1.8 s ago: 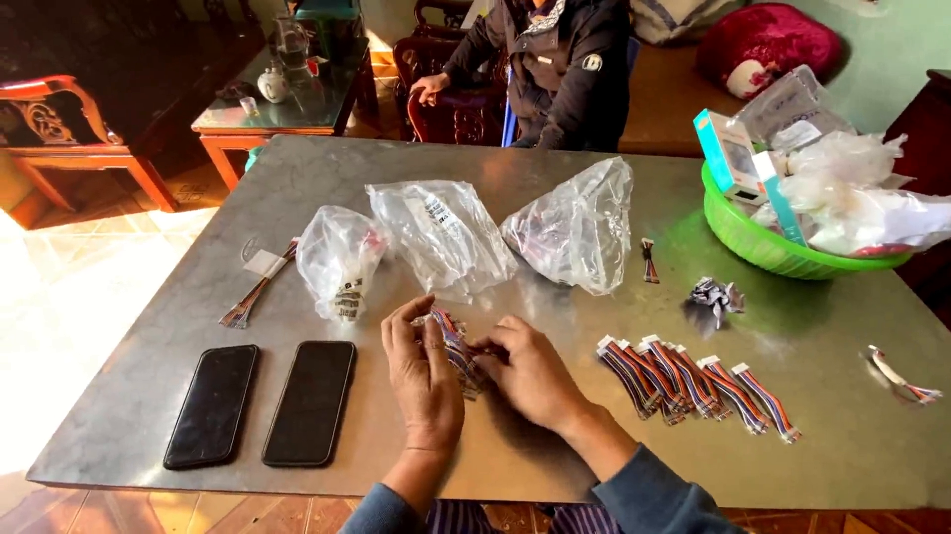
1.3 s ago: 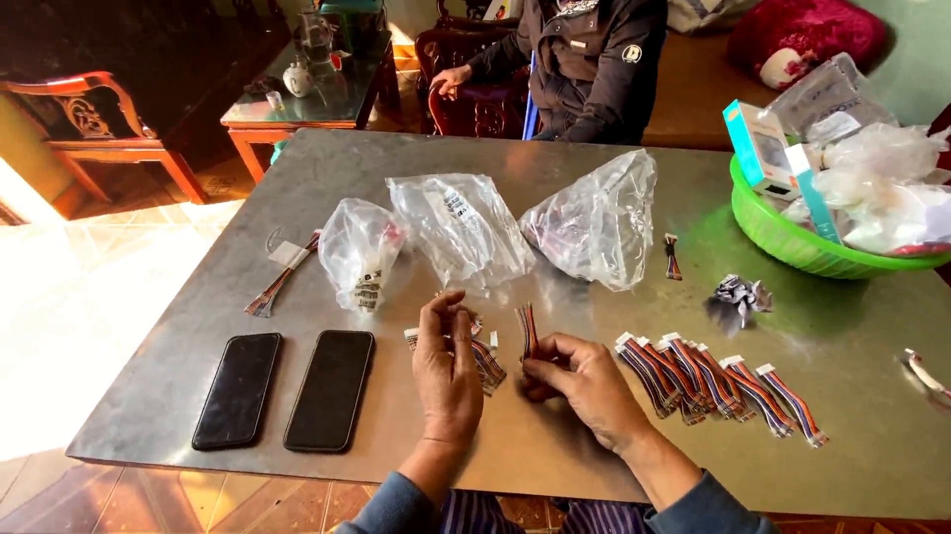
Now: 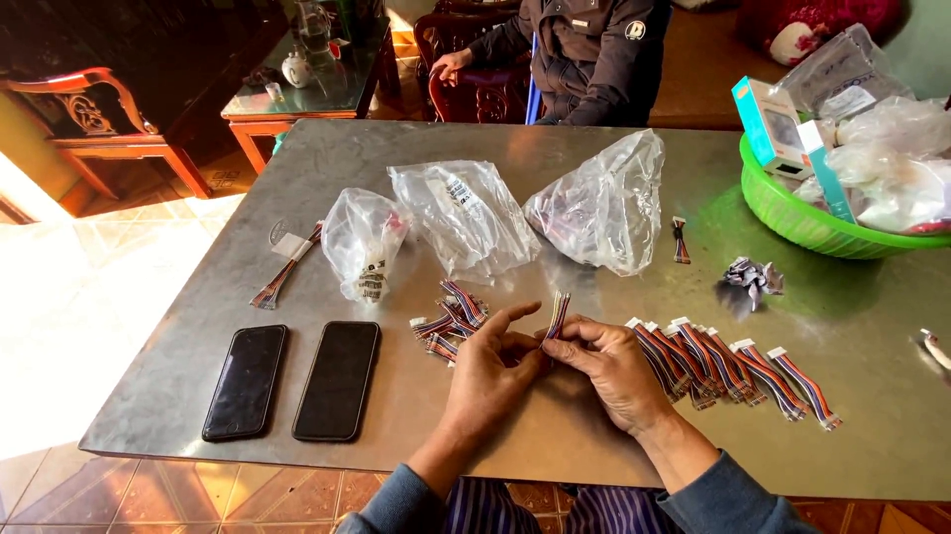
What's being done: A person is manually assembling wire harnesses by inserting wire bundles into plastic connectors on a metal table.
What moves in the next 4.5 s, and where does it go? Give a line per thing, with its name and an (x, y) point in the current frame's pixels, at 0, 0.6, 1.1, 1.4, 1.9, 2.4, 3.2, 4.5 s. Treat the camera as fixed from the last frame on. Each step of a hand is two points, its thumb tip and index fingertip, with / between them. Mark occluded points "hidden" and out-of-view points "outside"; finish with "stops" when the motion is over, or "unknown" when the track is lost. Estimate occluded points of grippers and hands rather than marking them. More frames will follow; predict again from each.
multicolored wire bundle: (556, 323) (558, 322) (556, 321) (556, 324) (556, 325) (560, 321) (565, 326) (553, 387)
left hand: (545, 352)/(544, 304) (542, 355)/(541, 294) (547, 350)/(533, 291) (545, 356)/(534, 290) (545, 358)/(537, 289) (549, 357)/(535, 286) (559, 362)/(549, 293) (559, 353)/(550, 353)
right hand: (545, 346)/(542, 351) (544, 342)/(549, 353) (548, 342)/(543, 348) (545, 347)/(541, 347) (544, 343)/(548, 356) (547, 340)/(553, 352) (557, 333)/(562, 344) (532, 369)/(552, 385)

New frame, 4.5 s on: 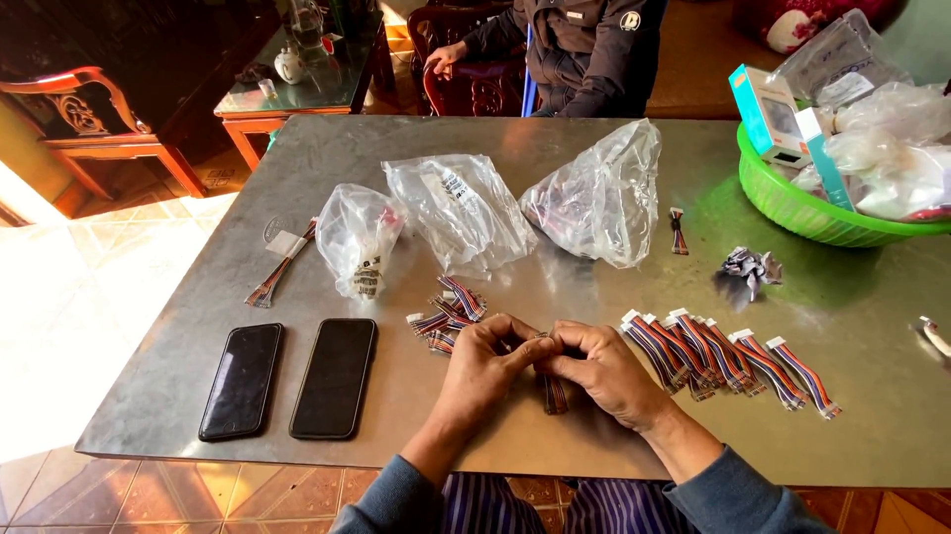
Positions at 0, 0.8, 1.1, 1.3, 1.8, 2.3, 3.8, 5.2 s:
multicolored wire bundle: (551, 380) (543, 380) (540, 364) (535, 358) (533, 350) (536, 350) (563, 328) (585, 322)
left hand: (557, 345)/(547, 345) (550, 335)/(541, 345) (540, 329)/(532, 338) (538, 327)/(530, 337) (527, 319)/(525, 330) (531, 323)/(526, 331) (555, 357)/(550, 315) (536, 359)/(522, 356)
right hand: (530, 363)/(550, 378) (521, 376)/(542, 384) (523, 376)/(546, 386) (528, 368)/(547, 381) (531, 365)/(543, 374) (531, 364)/(543, 375) (551, 319)/(551, 331) (573, 319)/(577, 327)

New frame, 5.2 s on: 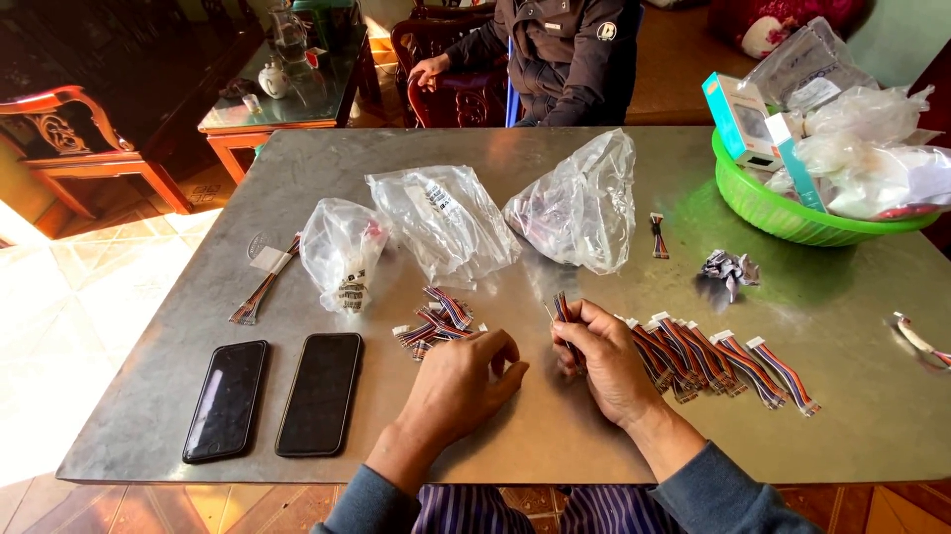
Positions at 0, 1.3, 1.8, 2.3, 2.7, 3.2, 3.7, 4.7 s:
multicolored wire bundle: (568, 329) (559, 328) (552, 338) stops
left hand: (520, 368)/(507, 366) (511, 331)/(517, 321) (516, 343)/(524, 320) (518, 343)/(528, 321) (519, 344)/(529, 321) (518, 347)/(525, 321) stops
right hand: (556, 327)/(560, 335) (542, 342)/(544, 342) (541, 348)/(531, 351) (541, 347)/(537, 354) (539, 349)/(534, 350) (537, 356)/(537, 353) stops

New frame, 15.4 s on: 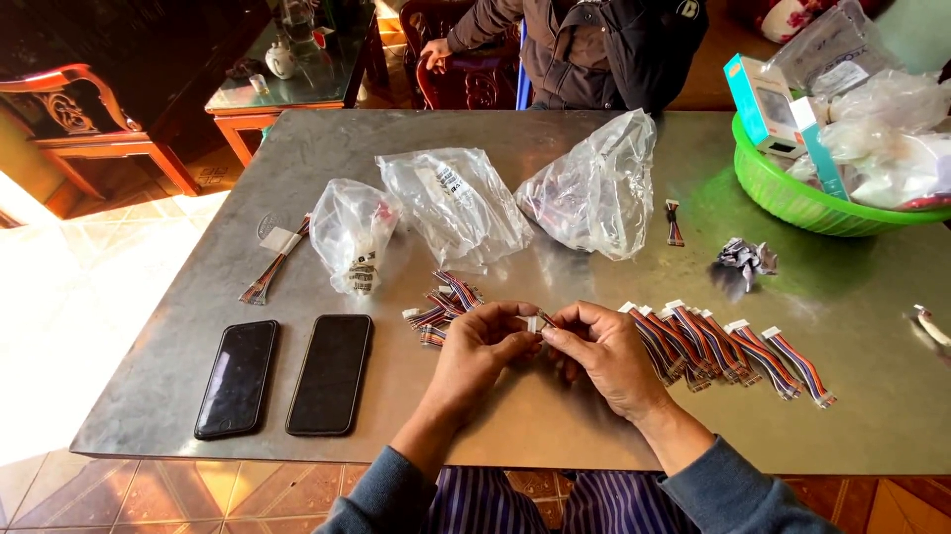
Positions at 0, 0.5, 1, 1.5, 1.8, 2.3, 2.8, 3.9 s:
left hand: (534, 337)/(536, 310) (533, 331)/(537, 312) (528, 314)/(535, 313) (530, 316)/(534, 321) (534, 318)/(534, 321) (534, 320)/(535, 321) (535, 322)/(537, 324) (541, 336)/(539, 321)

